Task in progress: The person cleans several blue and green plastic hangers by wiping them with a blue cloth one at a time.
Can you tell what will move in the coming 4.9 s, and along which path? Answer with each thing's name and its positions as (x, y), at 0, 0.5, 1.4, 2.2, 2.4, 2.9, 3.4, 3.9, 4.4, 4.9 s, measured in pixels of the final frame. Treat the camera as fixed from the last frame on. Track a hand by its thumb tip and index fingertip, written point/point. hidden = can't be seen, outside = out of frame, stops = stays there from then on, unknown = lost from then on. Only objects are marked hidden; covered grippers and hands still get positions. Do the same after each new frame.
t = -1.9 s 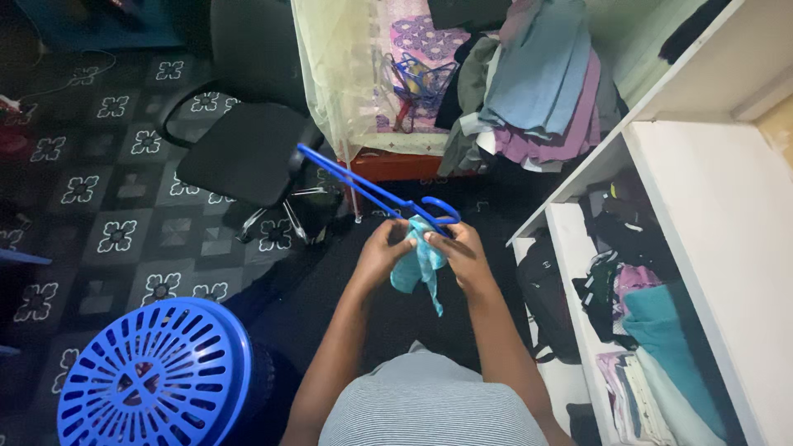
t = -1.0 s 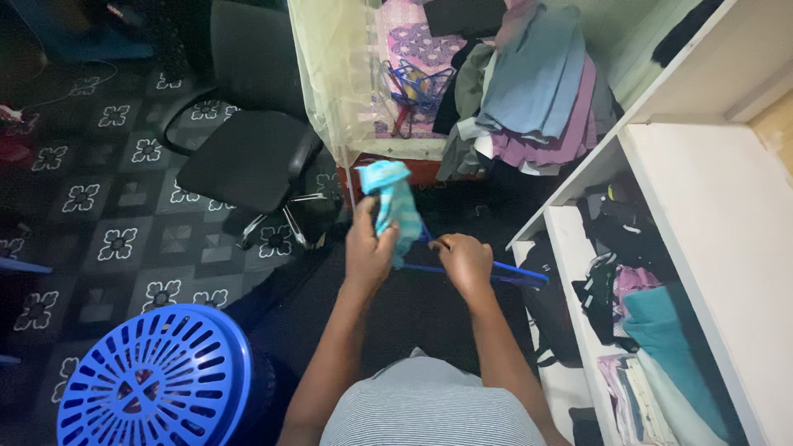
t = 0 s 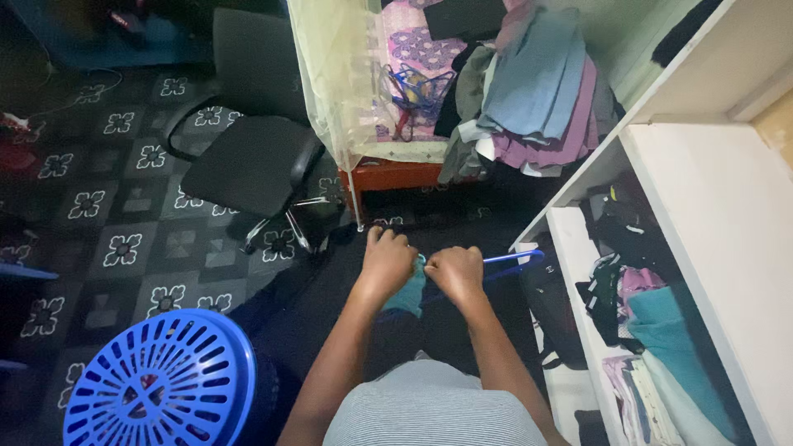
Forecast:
blue plastic hanger: (444, 273) (436, 263) (422, 255) (422, 255) (419, 254) (416, 251) (417, 252) (417, 249) (413, 247) (422, 244)
light blue striped cloth: (408, 287) (403, 249) (419, 249) (408, 246) (412, 245) (404, 243) (401, 243) (389, 240) (394, 255) (378, 258)
left hand: (411, 267)/(409, 257) (400, 228)/(395, 223) (419, 248)/(414, 238) (399, 240)/(402, 226) (404, 244)/(406, 229) (394, 241)/(397, 226) (389, 242)/(394, 224) (372, 240)/(379, 221) (397, 243)/(390, 222) (374, 241)/(368, 229)
right hand: (428, 270)/(435, 278) (432, 254)/(430, 253) (433, 249)/(436, 253) (425, 245)/(430, 249) (423, 245)/(429, 251) (421, 242)/(426, 245) (422, 242)/(427, 247) (425, 239)/(429, 239) (425, 240)/(430, 242) (443, 230)/(445, 232)

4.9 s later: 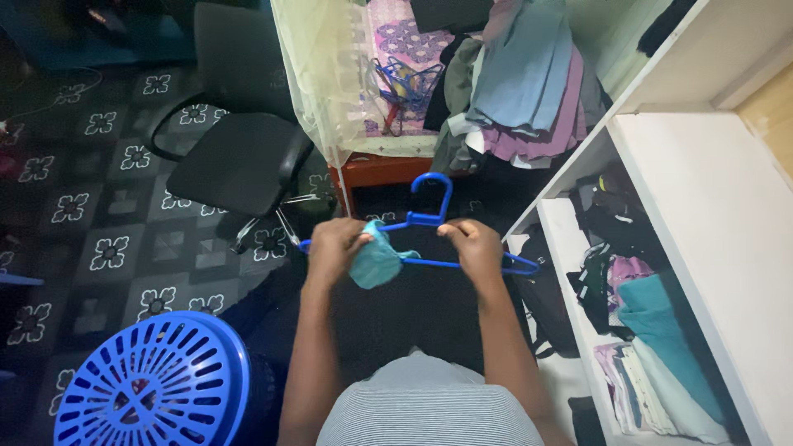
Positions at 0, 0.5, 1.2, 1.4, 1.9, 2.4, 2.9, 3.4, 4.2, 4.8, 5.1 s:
blue plastic hanger: (420, 242) (413, 247) (435, 230) (433, 229) (428, 230) (456, 216) (436, 221) (431, 222) (406, 221) (449, 179) (460, 165)
light blue striped cloth: (375, 256) (397, 265) (351, 231) (353, 229) (360, 223) (326, 225) (345, 222) (358, 206) (363, 215) (438, 267) (406, 246)
left hand: (372, 239)/(366, 227) (392, 239)/(385, 234) (331, 213)/(320, 207) (318, 209)/(322, 213) (319, 215)/(335, 215) (292, 213)/(305, 222) (317, 208)/(324, 198) (346, 214)/(337, 193) (336, 208)/(341, 196) (438, 263)/(442, 244) (408, 247)/(409, 236)
right hand: (441, 227)/(443, 229) (428, 237)/(433, 242) (462, 218)/(464, 225) (461, 219)/(462, 227) (458, 219)/(459, 230) (489, 210)/(482, 219) (475, 214)/(468, 226) (466, 219)/(460, 229) (444, 223)/(439, 237) (494, 208)/(477, 214) (472, 212)/(472, 202)

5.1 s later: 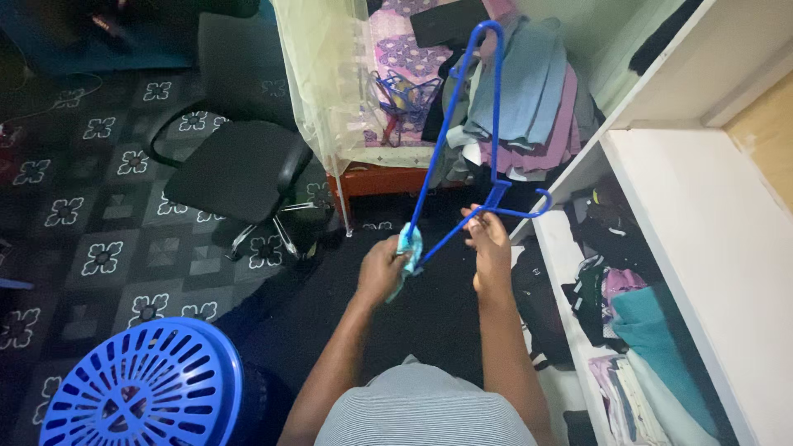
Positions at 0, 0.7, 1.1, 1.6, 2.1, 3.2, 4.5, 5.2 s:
blue plastic hanger: (462, 173) (525, 225) (528, 215) (533, 223) (471, 225) (459, 261) stops
light blue striped cloth: (408, 254) (408, 247) (399, 250) (406, 251) (371, 231) (371, 236) (359, 211) (361, 243)
left hand: (410, 255)/(411, 244) (406, 257)/(413, 240) (400, 247)/(402, 239) (407, 250)/(408, 244) (381, 236)/(382, 228) (373, 239)/(373, 231) (383, 242)/(385, 214) (364, 228)/(365, 224)
right hand: (473, 221)/(474, 210) (452, 225)/(454, 213) (457, 221)/(455, 221) (466, 220)/(463, 219) (447, 230)/(461, 219) (429, 248)/(440, 247) stops

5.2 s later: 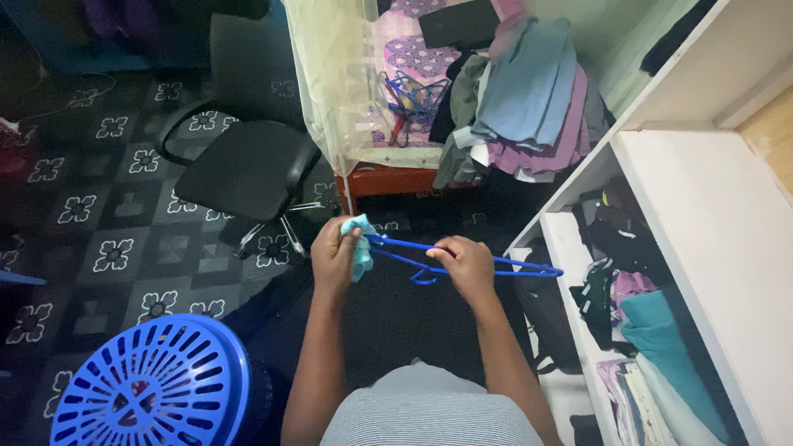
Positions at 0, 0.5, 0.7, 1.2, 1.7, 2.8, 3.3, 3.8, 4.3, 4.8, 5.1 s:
blue plastic hanger: (454, 261) (450, 263) (442, 260) (454, 252) (454, 249) (470, 226) (432, 238) (403, 251) (426, 266) stops
light blue striped cloth: (359, 244) (363, 240) (382, 237) (418, 289) (419, 271) (386, 249) (360, 243) (366, 247) (393, 259) (378, 245) (381, 247)
left hand: (362, 230)/(363, 226) (357, 234)/(355, 214) (367, 234)/(364, 215) (428, 280)/(426, 270) (424, 269)/(421, 264) (368, 237)/(372, 230) (347, 232)/(343, 225) (364, 235)/(363, 231) (395, 254)/(395, 244) (368, 230)/(367, 216) (368, 233)/(367, 222)
right hand: (426, 252)/(436, 251) (428, 248)/(437, 246) (431, 243)/(437, 247) (456, 232)/(459, 236) (461, 227)/(464, 234) (499, 228)/(491, 240) (482, 230)/(498, 212) (471, 237)/(530, 208) (422, 265)/(417, 262) (420, 260)/(420, 261) (423, 254)/(435, 270)

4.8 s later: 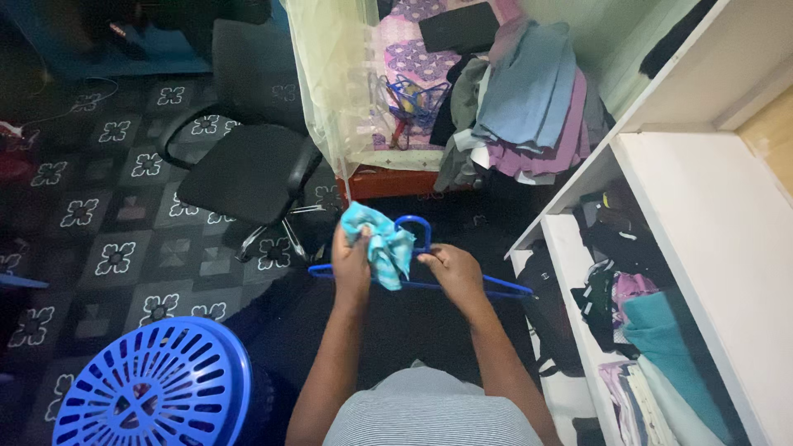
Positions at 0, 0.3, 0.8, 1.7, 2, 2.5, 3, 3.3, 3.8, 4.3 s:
blue plastic hanger: (421, 270) (425, 270) (427, 268) (431, 268) (426, 273) (436, 266) (426, 268) (434, 262) (445, 262) (445, 253)
light blue striped cloth: (380, 244) (384, 246) (420, 247) (379, 267) (394, 270) (380, 258) (389, 261) (385, 247) (384, 248) (355, 233)
left hand: (371, 229)/(370, 215) (371, 231)/(370, 221) (436, 260)/(412, 240) (390, 261)/(384, 249) (408, 270)/(402, 255) (389, 265)/(381, 252) (403, 263)/(393, 252) (392, 256)/(381, 248) (392, 258)/(383, 246) (366, 236)/(357, 221)
right hand: (423, 259)/(422, 261) (425, 253)/(437, 270) (429, 258)/(429, 254) (441, 251)/(443, 258) (428, 256)/(433, 267) (449, 248)/(449, 259) (437, 248)/(441, 258) (449, 244)/(452, 255) (458, 245)/(460, 254) (469, 239)/(469, 252)

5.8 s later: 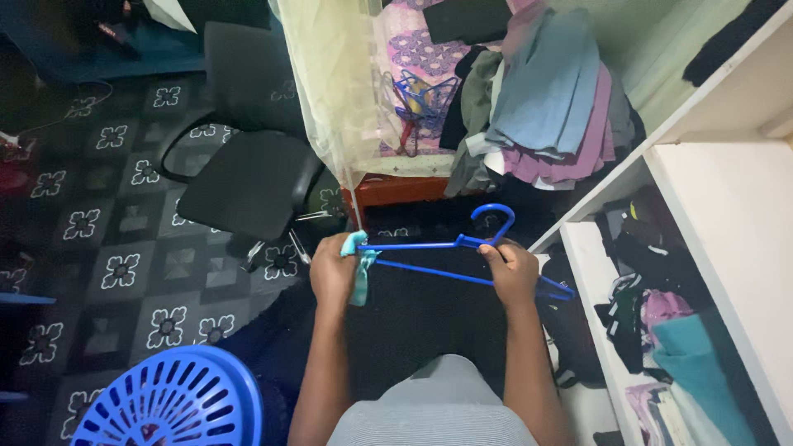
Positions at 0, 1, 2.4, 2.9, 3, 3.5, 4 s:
blue plastic hanger: (461, 260) (507, 130) (471, 40) (456, 45) (456, 41) (469, 38) hidden
light blue striped cloth: (359, 263) (434, 165) (448, 142) (446, 116) (443, 112) (446, 131) (413, 169)
left hand: (351, 250)/(349, 234) (436, 154)/(432, 152) (444, 124)/(435, 126) (449, 99)/(449, 102) (447, 98)/(445, 101) (440, 116)/(434, 117) (399, 173)/(389, 171)
right hand: (481, 245)/(485, 250) (507, 116)/(516, 108) (487, 33)/(488, 24) (475, 38)/(474, 31) (474, 33)/(472, 27) (464, 54)/(462, 51) (419, 151)/(408, 153)

